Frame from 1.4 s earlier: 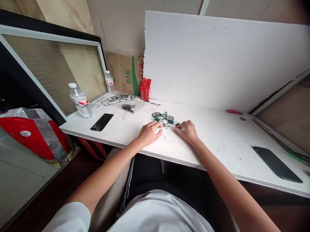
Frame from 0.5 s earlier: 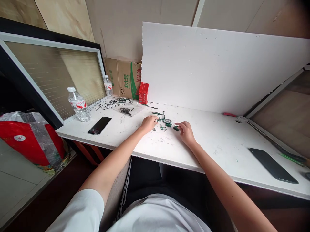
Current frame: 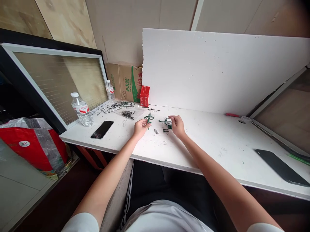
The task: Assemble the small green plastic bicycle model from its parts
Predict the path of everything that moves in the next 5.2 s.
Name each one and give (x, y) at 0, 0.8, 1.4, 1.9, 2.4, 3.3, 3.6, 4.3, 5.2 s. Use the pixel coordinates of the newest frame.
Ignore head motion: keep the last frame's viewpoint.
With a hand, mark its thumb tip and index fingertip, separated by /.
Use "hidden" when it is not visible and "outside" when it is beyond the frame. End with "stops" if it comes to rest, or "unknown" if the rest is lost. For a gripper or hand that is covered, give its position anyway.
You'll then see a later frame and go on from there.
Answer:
green model bicycle frame with wheel: (149, 119) (153, 123) stops
small black bicycle part: (166, 131) (159, 124) stops
right hand: (172, 116)/(168, 118) (161, 121)/(158, 124) stops

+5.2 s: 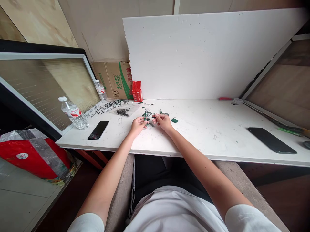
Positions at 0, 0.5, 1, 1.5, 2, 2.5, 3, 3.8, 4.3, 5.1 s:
right hand: (155, 113)/(153, 118) (153, 115)/(152, 115) (152, 117)/(151, 116) (152, 117)/(151, 117) (152, 118)/(150, 118) stops

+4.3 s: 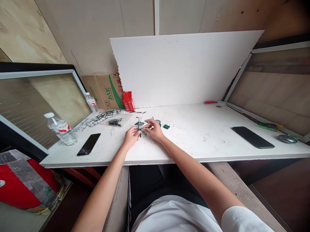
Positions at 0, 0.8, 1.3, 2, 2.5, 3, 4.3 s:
right hand: (145, 129)/(145, 122) (144, 128)/(144, 124) (147, 122)/(145, 124) (143, 126)/(143, 125) stops

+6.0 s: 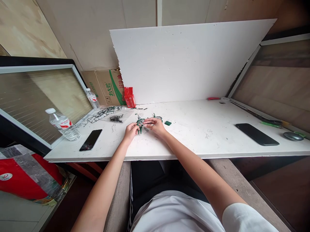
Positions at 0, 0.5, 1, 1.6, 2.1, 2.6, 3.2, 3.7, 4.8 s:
small black bicycle part: hidden hidden (151, 119) (151, 119) (151, 123) (153, 125) hidden hidden hidden
right hand: (144, 126)/(144, 122) (145, 122)/(145, 120) (151, 121)/(151, 116) (149, 121)/(151, 116) (150, 126)/(151, 120) (149, 126)/(150, 125) (145, 125)/(146, 126) (143, 127)/(143, 127) (143, 127)/(143, 127)

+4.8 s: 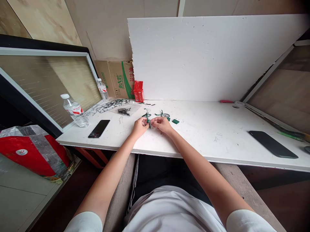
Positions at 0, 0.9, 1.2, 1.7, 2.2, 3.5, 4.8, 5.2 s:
green model bicycle frame with wheel: (147, 118) (149, 117) (149, 116) (151, 116) (150, 116) (146, 115) (143, 113) (142, 115)
left hand: (149, 125)/(148, 121) (150, 126)/(151, 124) (150, 127)/(152, 125) (152, 124)/(151, 124) (151, 124)/(150, 122) (147, 119)/(145, 119) (140, 119)/(140, 119) (140, 119)/(140, 117)
right hand: (151, 122)/(151, 122) (150, 123)/(150, 121) (151, 120)/(151, 123) (151, 121)/(150, 124) (151, 122)/(149, 123) (153, 121)/(157, 114) (162, 119)/(154, 116) (160, 116)/(157, 115)

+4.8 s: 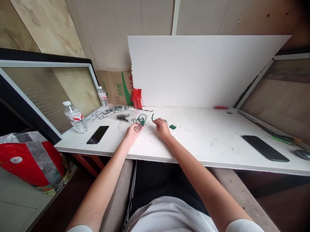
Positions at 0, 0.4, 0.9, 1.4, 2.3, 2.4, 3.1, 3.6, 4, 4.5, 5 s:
curved green plastic fender: (153, 119) (152, 123) (147, 128) (146, 128) (146, 128) (146, 128) (146, 128) (146, 128) (146, 128) (148, 128) (145, 126)
right hand: (159, 125)/(152, 122) (157, 122)/(154, 121) (151, 128)/(150, 125) (150, 128)/(149, 125) (149, 130)/(149, 130) (149, 130)/(149, 130) (150, 130)/(150, 129) (151, 129)/(150, 129) (151, 130)/(150, 129) (153, 125)/(151, 124) (151, 127)/(149, 125)

